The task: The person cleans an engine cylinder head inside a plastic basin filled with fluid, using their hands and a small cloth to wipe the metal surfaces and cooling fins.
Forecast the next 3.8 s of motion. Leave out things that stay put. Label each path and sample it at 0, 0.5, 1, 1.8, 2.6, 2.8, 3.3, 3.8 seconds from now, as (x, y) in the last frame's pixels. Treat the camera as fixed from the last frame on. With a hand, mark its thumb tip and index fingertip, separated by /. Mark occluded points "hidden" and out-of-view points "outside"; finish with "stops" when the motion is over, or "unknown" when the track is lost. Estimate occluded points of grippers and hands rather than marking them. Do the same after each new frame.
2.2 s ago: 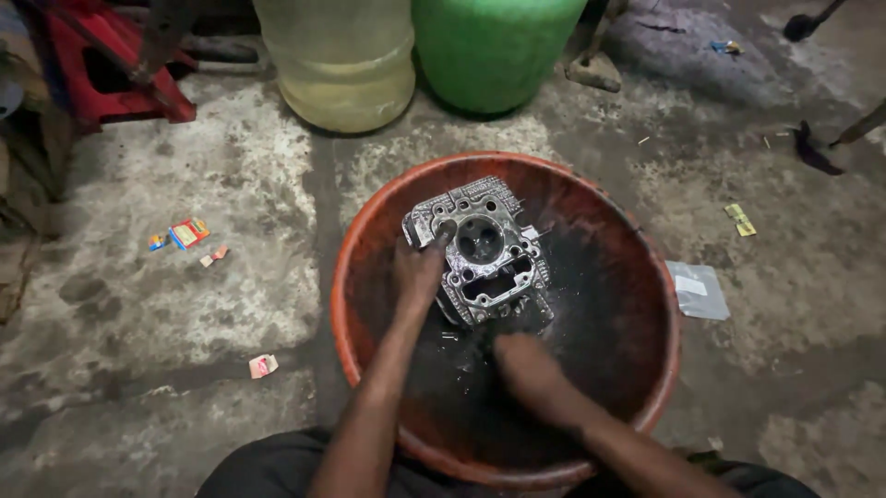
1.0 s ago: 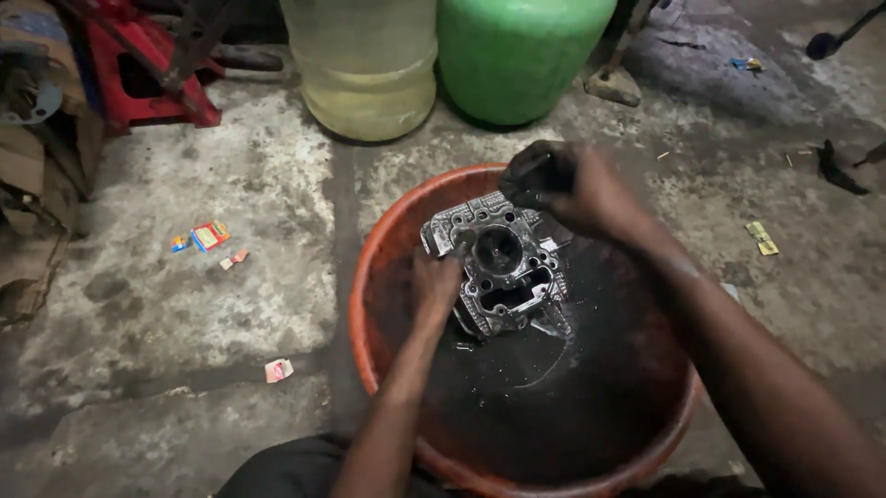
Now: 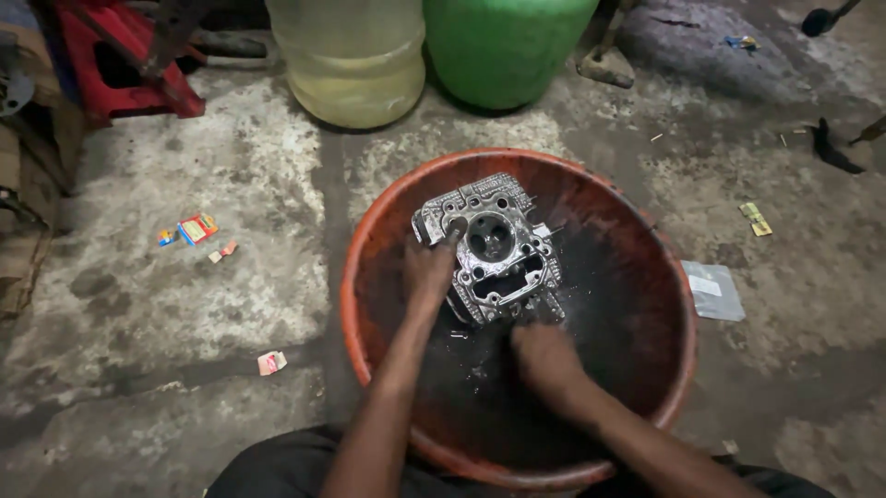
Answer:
small black cloth: (507, 346) (506, 341) (528, 188) (532, 172) (505, 349) (525, 286) (512, 164) (498, 148)
right hand: (527, 353)/(523, 351) (508, 341)/(496, 333) (510, 207)/(504, 175) (522, 196)/(518, 163) (519, 361)/(519, 341) (532, 306)/(525, 286) (480, 188)/(491, 164) (486, 174)/(494, 134)

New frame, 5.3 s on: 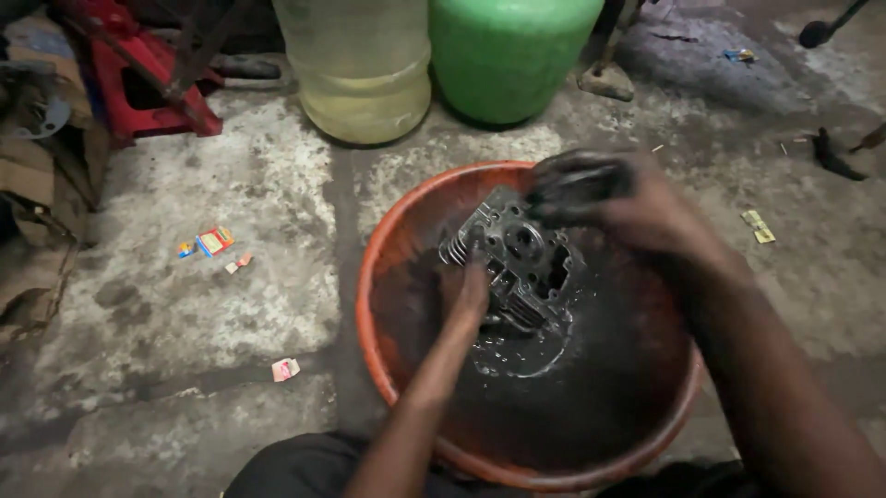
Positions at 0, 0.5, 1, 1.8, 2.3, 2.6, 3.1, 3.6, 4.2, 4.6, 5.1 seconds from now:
small black cloth: (576, 190) (487, 141) (550, 180) (551, 225) (553, 256) (488, 163) (519, 109) (570, 182) (565, 267) (563, 313) (540, 152)
left hand: (485, 240)/(468, 237) (443, 232)/(440, 216) (442, 238)/(439, 245) (447, 233)/(451, 232) (445, 233)/(454, 236) (441, 234)/(446, 229) (450, 244)/(454, 248) (450, 241)/(450, 246) (441, 231)/(449, 246) (437, 229)/(452, 246) (441, 231)/(454, 240)
right hand: (548, 221)/(537, 178) (459, 166)/(459, 140) (548, 206)/(534, 189) (539, 357)/(533, 355) (543, 271)/(535, 244) (479, 184)/(482, 154) (508, 134)/(501, 109) (552, 196)/(551, 179) (555, 340)/(551, 334) (581, 332)/(575, 305) (525, 180)/(520, 162)

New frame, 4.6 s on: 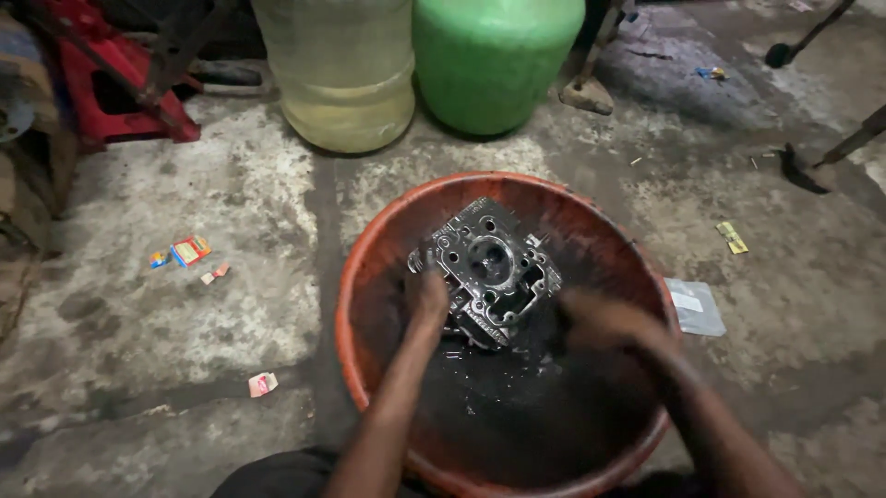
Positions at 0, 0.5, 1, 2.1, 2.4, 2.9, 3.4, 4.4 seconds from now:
small black cloth: (548, 325) (523, 169) (487, 194) (557, 332) (580, 216) (566, 192) (577, 186) (523, 385)
left hand: (423, 243)/(438, 259) (427, 245)/(441, 253) (427, 242)/(441, 249) (427, 241)/(439, 270) (431, 244)/(397, 259) (430, 242)/(425, 256) (429, 243)/(436, 259) (430, 245)/(404, 255)
right hand: (566, 343)/(560, 316) (508, 196)/(504, 178) (483, 214)/(472, 193) (577, 348)/(557, 329) (560, 236)/(553, 212) (549, 205)/(549, 191) (564, 206)/(561, 186) (549, 396)/(529, 365)

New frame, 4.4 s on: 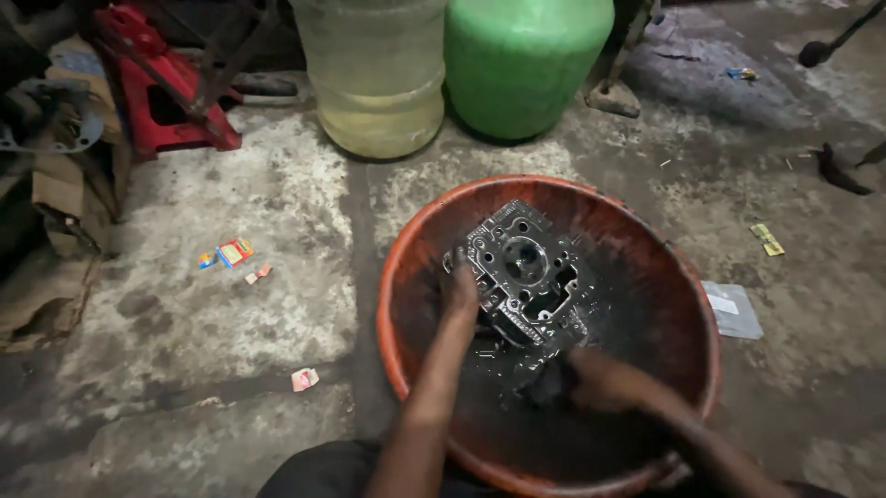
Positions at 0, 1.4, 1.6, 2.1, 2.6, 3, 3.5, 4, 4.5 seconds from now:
small black cloth: (550, 382) (540, 269) (605, 303) (567, 350) (585, 283) (531, 249) (601, 255) (587, 347) (559, 368)
left hand: (457, 242)/(431, 253) (452, 251)/(483, 254) stops
right hand: (577, 393)/(556, 362) (525, 288)/(528, 258) (601, 326)/(593, 305) (584, 330)/(583, 342) (568, 306)/(565, 282) (512, 270)/(516, 242) (590, 272)/(583, 241) (606, 346)/(602, 342) (580, 349)/(568, 352)

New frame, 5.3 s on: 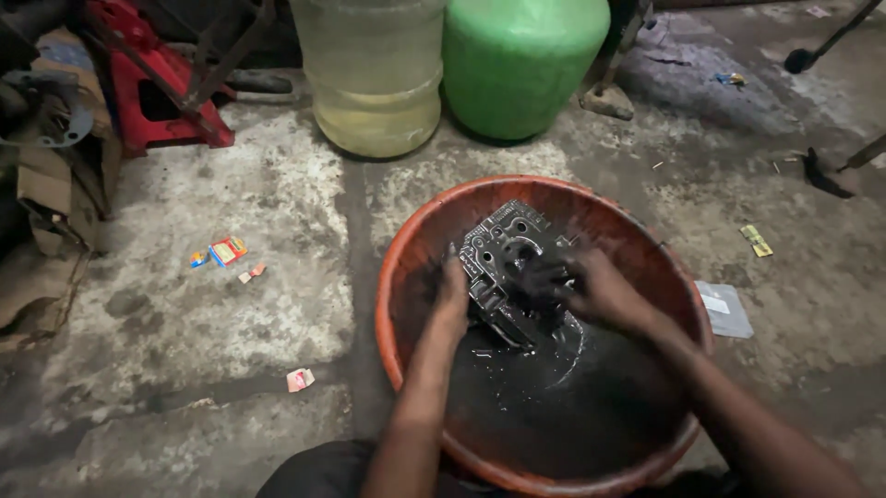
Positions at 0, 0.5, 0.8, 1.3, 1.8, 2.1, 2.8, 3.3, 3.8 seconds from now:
small black cloth: (541, 281) (559, 358) (551, 352) (553, 307) (556, 295) (565, 320) (538, 359) (495, 271) (521, 167)
right hand: (553, 288)/(538, 265) (567, 364)/(561, 363) (558, 365)/(539, 351) (570, 329)/(543, 304) (576, 299)/(558, 290) (584, 344)/(558, 315) (561, 353)/(561, 356) (495, 289)/(487, 254) (508, 189)/(500, 166)

